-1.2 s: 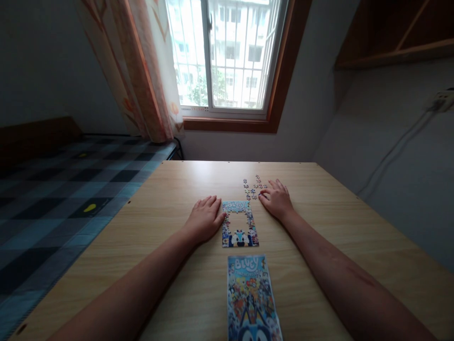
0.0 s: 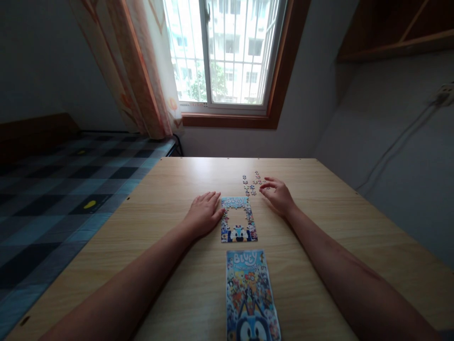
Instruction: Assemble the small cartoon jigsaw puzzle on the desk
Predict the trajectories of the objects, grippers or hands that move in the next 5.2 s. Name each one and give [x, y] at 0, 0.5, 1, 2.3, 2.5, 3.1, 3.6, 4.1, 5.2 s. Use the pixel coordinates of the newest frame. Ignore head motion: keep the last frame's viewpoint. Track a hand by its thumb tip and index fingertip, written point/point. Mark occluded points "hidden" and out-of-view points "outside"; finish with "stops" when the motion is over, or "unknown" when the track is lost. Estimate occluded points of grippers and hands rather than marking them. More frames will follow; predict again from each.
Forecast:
small blue jigsaw piece: [260, 189] [240, 198] [233, 203] [236, 208] [235, 212] [238, 211] [236, 212] [237, 218] [233, 227]
left hand: [223, 208]/[221, 195] [237, 214]/[232, 210] [232, 208]/[229, 208] [230, 209]/[231, 209] [232, 213]/[234, 211] [234, 216]/[236, 212] [233, 215]/[234, 213] [229, 214]/[229, 196] [229, 220]/[229, 199]
right hand: [262, 188]/[261, 189] [240, 196]/[241, 196] [235, 205]/[240, 204] [237, 209]/[231, 203] [236, 211]/[231, 195] [236, 210]/[234, 199] [238, 217]/[233, 218] [240, 221]/[236, 224] [236, 229]/[232, 234]

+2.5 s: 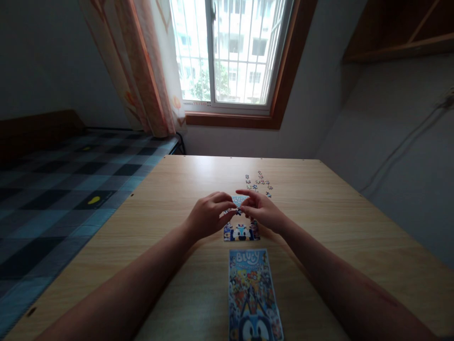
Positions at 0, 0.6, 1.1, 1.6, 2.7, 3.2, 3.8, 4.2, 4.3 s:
small blue jigsaw piece: [238, 210] [241, 209] [238, 211] [240, 216] [236, 226] [240, 227] stops
left hand: [235, 211]/[237, 210] [237, 214]/[239, 211] [236, 213]/[237, 211] [231, 213]/[232, 195] [232, 219]/[232, 198] [235, 221]/[234, 198] [234, 221]/[233, 200] [233, 215]/[232, 198] [233, 215]/[232, 198]
right hand: [239, 210]/[234, 193] [240, 208]/[237, 198] [241, 216]/[236, 217] [243, 219]/[239, 222] [238, 228]/[234, 233] [273, 184]/[268, 182] [274, 186]/[270, 178] [259, 188]/[256, 186] [260, 187]/[257, 186]

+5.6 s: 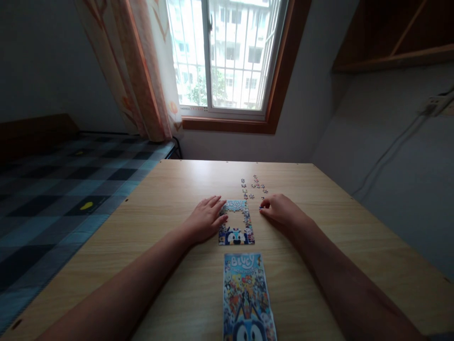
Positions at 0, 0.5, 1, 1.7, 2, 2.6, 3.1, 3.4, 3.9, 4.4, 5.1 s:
small dark blue jigsaw piece: [261, 208] [261, 214] [260, 214] [248, 220] [243, 224] [242, 229] stops
right hand: [262, 211]/[259, 211] [261, 213]/[261, 211] [263, 215]/[262, 215] [247, 224]/[248, 222] [243, 228]/[242, 226] [244, 228]/[242, 229] [247, 209]/[248, 211] [270, 190]/[266, 189] [276, 192]/[269, 187] [287, 190]/[280, 184] [279, 192]/[272, 185]

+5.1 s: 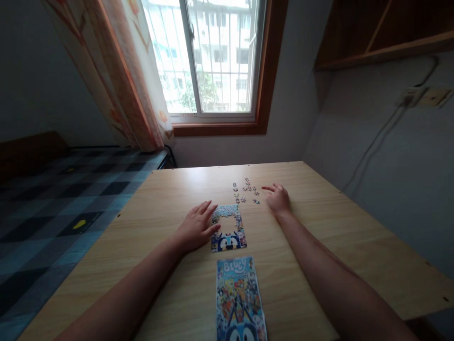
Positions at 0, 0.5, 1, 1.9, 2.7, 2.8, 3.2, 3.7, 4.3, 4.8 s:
small blue jigsaw piece: [256, 202] [256, 202] [256, 202] [256, 202] [255, 201] [254, 201] [254, 204] [245, 207] [237, 218] [231, 225]
left hand: [218, 225]/[217, 206] [211, 216]/[208, 205] [209, 218]/[207, 206] [205, 214]/[204, 205] [207, 216]/[206, 204] [207, 216]/[206, 204] [207, 216]/[206, 204] [206, 215]/[205, 204] [209, 214]/[213, 211] [224, 229]/[225, 230]
right hand: [270, 194]/[263, 186] [266, 195]/[259, 190] [265, 188]/[260, 183] [261, 184]/[256, 184] [258, 203]/[257, 204] [259, 203]/[257, 204] [258, 210]/[257, 210] [244, 211]/[250, 209] [239, 221]/[241, 221] [233, 226]/[233, 226]

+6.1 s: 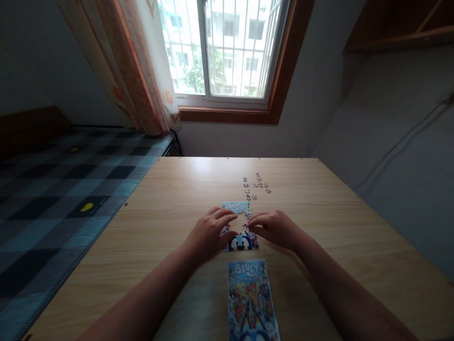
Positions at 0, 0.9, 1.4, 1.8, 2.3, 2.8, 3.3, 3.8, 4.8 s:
left hand: [236, 230]/[240, 220] [235, 240]/[242, 237] [235, 240]/[242, 235] [232, 237]/[246, 231] [232, 234]/[244, 225] [207, 202]/[211, 194] stops
right hand: [249, 229]/[246, 232] [249, 230]/[244, 234] [251, 231]/[246, 234] [251, 231]/[246, 234] [268, 197]/[265, 197] [275, 200]/[277, 188] [274, 200]/[275, 189] [272, 198]/[274, 189] [273, 185]/[275, 181]

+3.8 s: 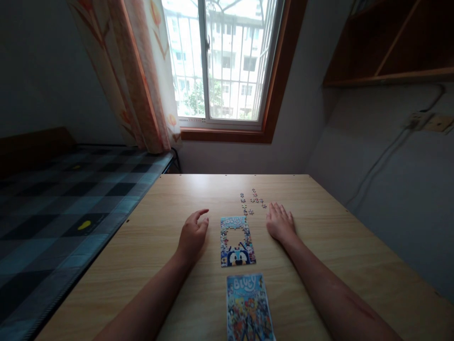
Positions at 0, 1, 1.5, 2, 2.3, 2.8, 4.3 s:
right hand: [269, 213]/[271, 205] [269, 201]/[271, 197] [245, 212]/[248, 214] [259, 209]/[252, 205] [260, 210]/[254, 210] [251, 212]/[248, 210] [248, 214]/[247, 214]

